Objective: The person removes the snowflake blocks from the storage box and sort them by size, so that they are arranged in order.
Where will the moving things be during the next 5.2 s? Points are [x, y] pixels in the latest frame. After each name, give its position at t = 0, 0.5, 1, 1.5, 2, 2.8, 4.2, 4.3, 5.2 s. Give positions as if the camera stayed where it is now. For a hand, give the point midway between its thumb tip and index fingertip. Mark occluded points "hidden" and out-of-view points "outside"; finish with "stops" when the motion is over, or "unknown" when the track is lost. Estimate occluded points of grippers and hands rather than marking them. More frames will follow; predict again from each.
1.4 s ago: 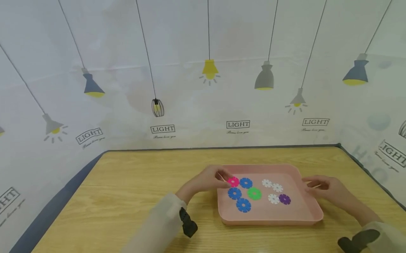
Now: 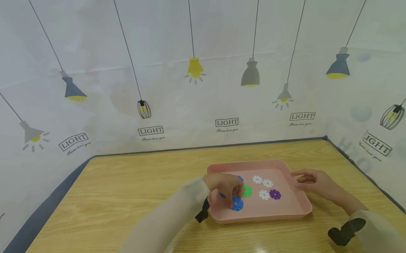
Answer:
blue snowflake block: [236, 204] [233, 196] [196, 188] [197, 193] stops
blue snowflake block: [223, 195] [223, 195] [223, 195] [223, 195] [223, 195] [223, 195] [220, 187] [217, 185] [183, 197]
left hand: [234, 198] [230, 189] [196, 182] [197, 187] [198, 184] [228, 185] [222, 180] [219, 179] [184, 188]

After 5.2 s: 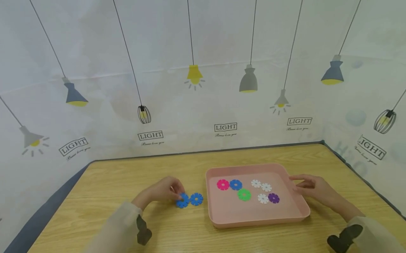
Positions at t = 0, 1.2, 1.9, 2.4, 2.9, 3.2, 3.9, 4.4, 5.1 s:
pink snowflake block: [223, 185] [223, 185] [223, 185] [224, 185] [225, 186] [223, 188] [200, 182] [171, 202] [167, 206]
left hand: [184, 192] [187, 191] [225, 179] [227, 180] [226, 182] [226, 183] [203, 177] [174, 194] [172, 199]

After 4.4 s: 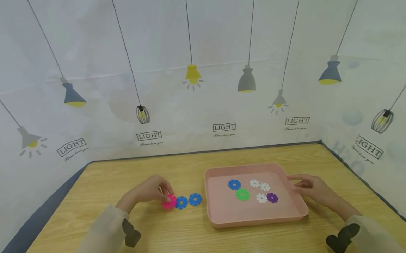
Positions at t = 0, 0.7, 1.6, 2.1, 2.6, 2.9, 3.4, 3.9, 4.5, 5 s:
green snowflake block: [243, 195] [243, 195] [243, 195] [243, 195] [244, 194] [242, 194] [224, 187] [182, 191] [149, 207] [150, 209]
left hand: [173, 194] [171, 199] [222, 179] [246, 187] [244, 191] [243, 189] [225, 181] [185, 184] [154, 199] [155, 201]

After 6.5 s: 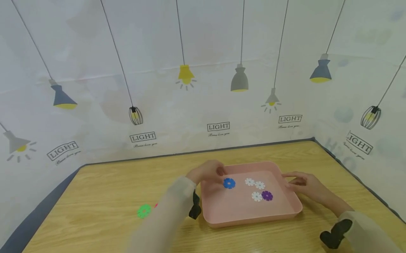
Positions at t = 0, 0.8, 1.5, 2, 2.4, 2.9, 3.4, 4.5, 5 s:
blue snowflake block: [229, 183] [231, 185] [232, 188] [209, 183] [165, 192] [130, 208] [126, 214] stops
left hand: [225, 175] [232, 182] [233, 182] [211, 177] [170, 185] [136, 200] [131, 206] [212, 173] [245, 179]

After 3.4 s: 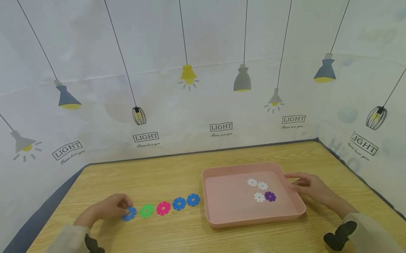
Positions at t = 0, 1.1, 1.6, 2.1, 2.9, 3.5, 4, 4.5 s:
small white snowflake block: [259, 197] [259, 197] [259, 197] [259, 197] [260, 196] [248, 187] [206, 189] [155, 200]
left hand: [134, 205] [214, 173] [248, 180] [257, 190] [258, 193] [245, 182] [205, 183] [158, 193]

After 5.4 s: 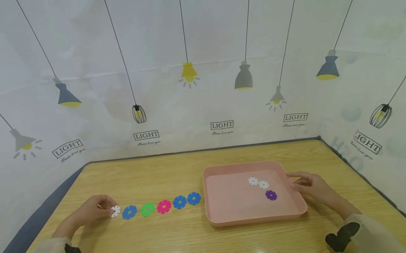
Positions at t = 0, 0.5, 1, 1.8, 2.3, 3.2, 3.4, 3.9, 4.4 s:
small white snowflake block: [254, 181] [254, 181] [254, 181] [254, 181] [254, 181] [255, 184] [253, 184] [244, 186] [214, 183]
left hand: [120, 205] [121, 204] [163, 180] [239, 174] [255, 178] [252, 180] [252, 182] [245, 182] [216, 178]

